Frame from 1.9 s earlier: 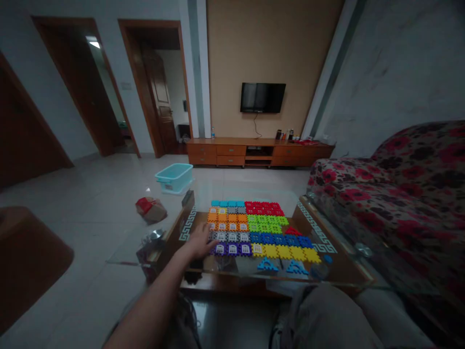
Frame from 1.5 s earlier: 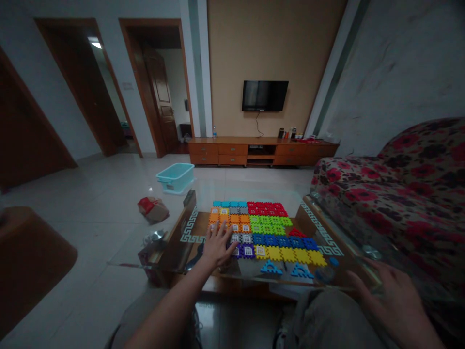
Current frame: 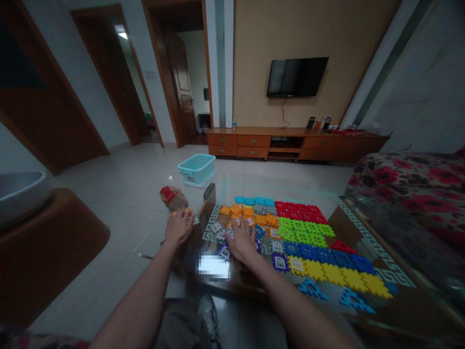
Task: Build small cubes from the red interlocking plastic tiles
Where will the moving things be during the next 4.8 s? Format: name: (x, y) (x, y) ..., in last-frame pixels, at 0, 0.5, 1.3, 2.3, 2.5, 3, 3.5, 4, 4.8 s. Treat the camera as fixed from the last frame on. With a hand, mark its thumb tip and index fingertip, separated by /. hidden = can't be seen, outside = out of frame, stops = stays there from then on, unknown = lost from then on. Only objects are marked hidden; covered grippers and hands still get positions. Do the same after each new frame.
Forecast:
bunch of grey window tiles: hidden (237, 234) (241, 226) (250, 222) (250, 222) (248, 223) (249, 222) (244, 220) (236, 225)
left hand: (193, 216)/(191, 212) (236, 252)/(234, 223) (235, 244)/(232, 225) (236, 242)/(230, 217) (235, 242)/(230, 218) (235, 243)/(231, 221) (234, 242)/(231, 222) (234, 237)/(228, 221) (237, 234)/(227, 209)
right hand: (226, 233)/(234, 219) (232, 237)/(236, 222) (239, 226)/(239, 225) (251, 221)/(253, 220) (251, 222)/(253, 217) (250, 223)/(249, 216) (250, 222)/(248, 218) (245, 222)/(242, 215) (236, 225)/(235, 217)

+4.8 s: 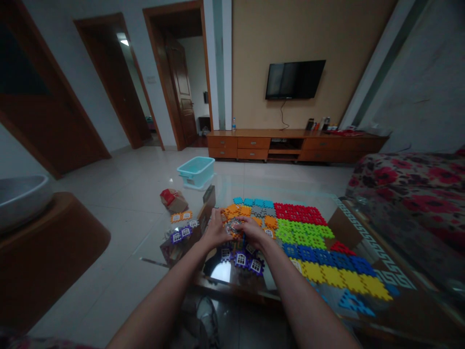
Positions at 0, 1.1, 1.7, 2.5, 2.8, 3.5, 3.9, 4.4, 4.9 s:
bunch of blue and yellow tiles: hidden hidden hidden (259, 226) (245, 219) (245, 217) stops
bunch of grey window tiles: (235, 227) (207, 216) (207, 216) hidden hidden hidden hidden hidden hidden
left hand: (236, 237)/(226, 212) (191, 214)/(187, 208) (273, 292)/(277, 259) (253, 251)/(246, 227) (243, 237)/(242, 226) (255, 257)/(254, 242) (257, 258)/(253, 237) (256, 260)/(252, 244) (256, 262)/(253, 247)
right hand: (235, 228)/(234, 219) (217, 206)/(218, 201) (332, 270)/(338, 253) (251, 228)/(257, 218) (242, 222)/(243, 213) (244, 220)/(248, 212) (233, 218)/(240, 209) (238, 219)/(243, 215) (239, 220)/(243, 214)

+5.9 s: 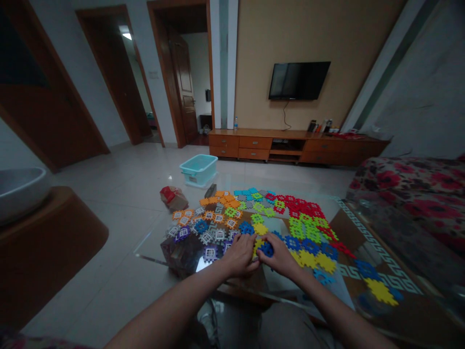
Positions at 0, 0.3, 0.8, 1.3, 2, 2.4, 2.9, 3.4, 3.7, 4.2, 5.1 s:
bunch of blue and yellow tiles: (267, 248) (280, 239) (279, 238) (262, 225) (245, 224) (244, 221) (238, 201) (211, 204) hidden hidden hidden
bunch of red tiles: (302, 207) (302, 207) (302, 207) (302, 207) (302, 207) (302, 207) (302, 207) (302, 207) (302, 207) (277, 203) (233, 200)
left hand: (258, 262)/(259, 237) (260, 262)/(259, 245) (261, 266)/(262, 250) (259, 262)/(259, 248) (245, 244)/(241, 231) (245, 242)/(242, 221) (244, 240)/(239, 224) unknown
right hand: (261, 251)/(261, 244) (270, 236)/(276, 239) (270, 236)/(280, 235) (255, 227)/(262, 221) (241, 228)/(242, 219) (243, 229)/(242, 217) (237, 207)/(234, 201) (209, 205)/(218, 192) (260, 194)/(268, 190) (277, 200)/(282, 198) (226, 201)/(229, 196)

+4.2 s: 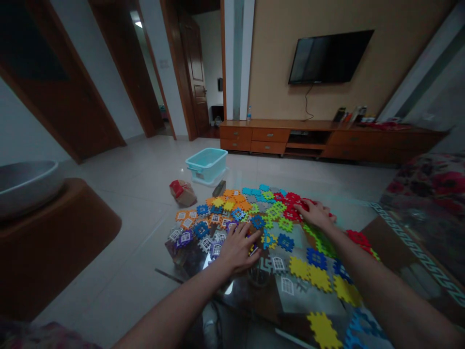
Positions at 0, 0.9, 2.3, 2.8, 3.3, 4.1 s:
bunch of green tiles: hidden (334, 245) (330, 237) (328, 233) (323, 227) (313, 228)
bunch of red tiles: (296, 207) (243, 201) (244, 207) stops
left hand: (261, 251)/(263, 232) (261, 248)/(254, 230) (335, 300)/(338, 284) outside/(358, 297) (362, 326)/(369, 313) (378, 337)/(363, 310)
right hand: (296, 203)/(303, 201) (235, 203)/(239, 196) (319, 233)/(325, 226) (317, 230)/(322, 223) (318, 228)/(316, 223) (307, 229)/(312, 224)

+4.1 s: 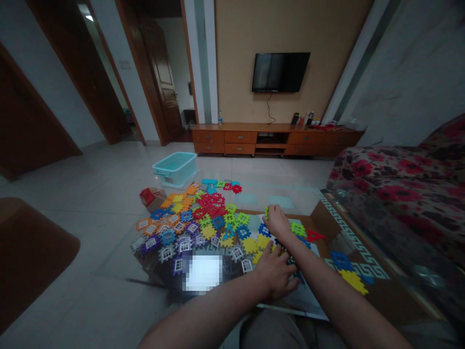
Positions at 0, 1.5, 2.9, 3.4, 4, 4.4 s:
bunch of green tiles: (267, 213) (296, 216) (302, 220) (201, 203) hidden hidden
left hand: (304, 283)/(299, 268) (306, 284)/(307, 270) (304, 289)/(311, 283) unknown
right hand: (265, 216)/(269, 211) (298, 219)/(297, 218) (300, 223)/(305, 223) (197, 211)/(209, 200) (274, 202)/(275, 198) (335, 261)/(342, 249)

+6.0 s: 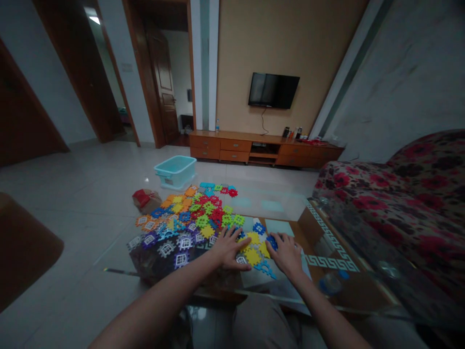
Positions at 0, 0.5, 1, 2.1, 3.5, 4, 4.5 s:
bunch of blue tiles: (272, 242) (273, 243) (283, 240) (258, 228) (261, 261) stops
left hand: (250, 272)/(251, 239) (251, 269)/(251, 240) (255, 268)/(254, 238) (254, 263)/(255, 229) (253, 259)/(256, 238) (253, 262)/(257, 246) (251, 260)/(253, 251)
right hand: (269, 242)/(271, 236) (271, 241)/(274, 236) (278, 238)/(280, 232) (257, 228)/(262, 222) (259, 262)/(259, 257) stops

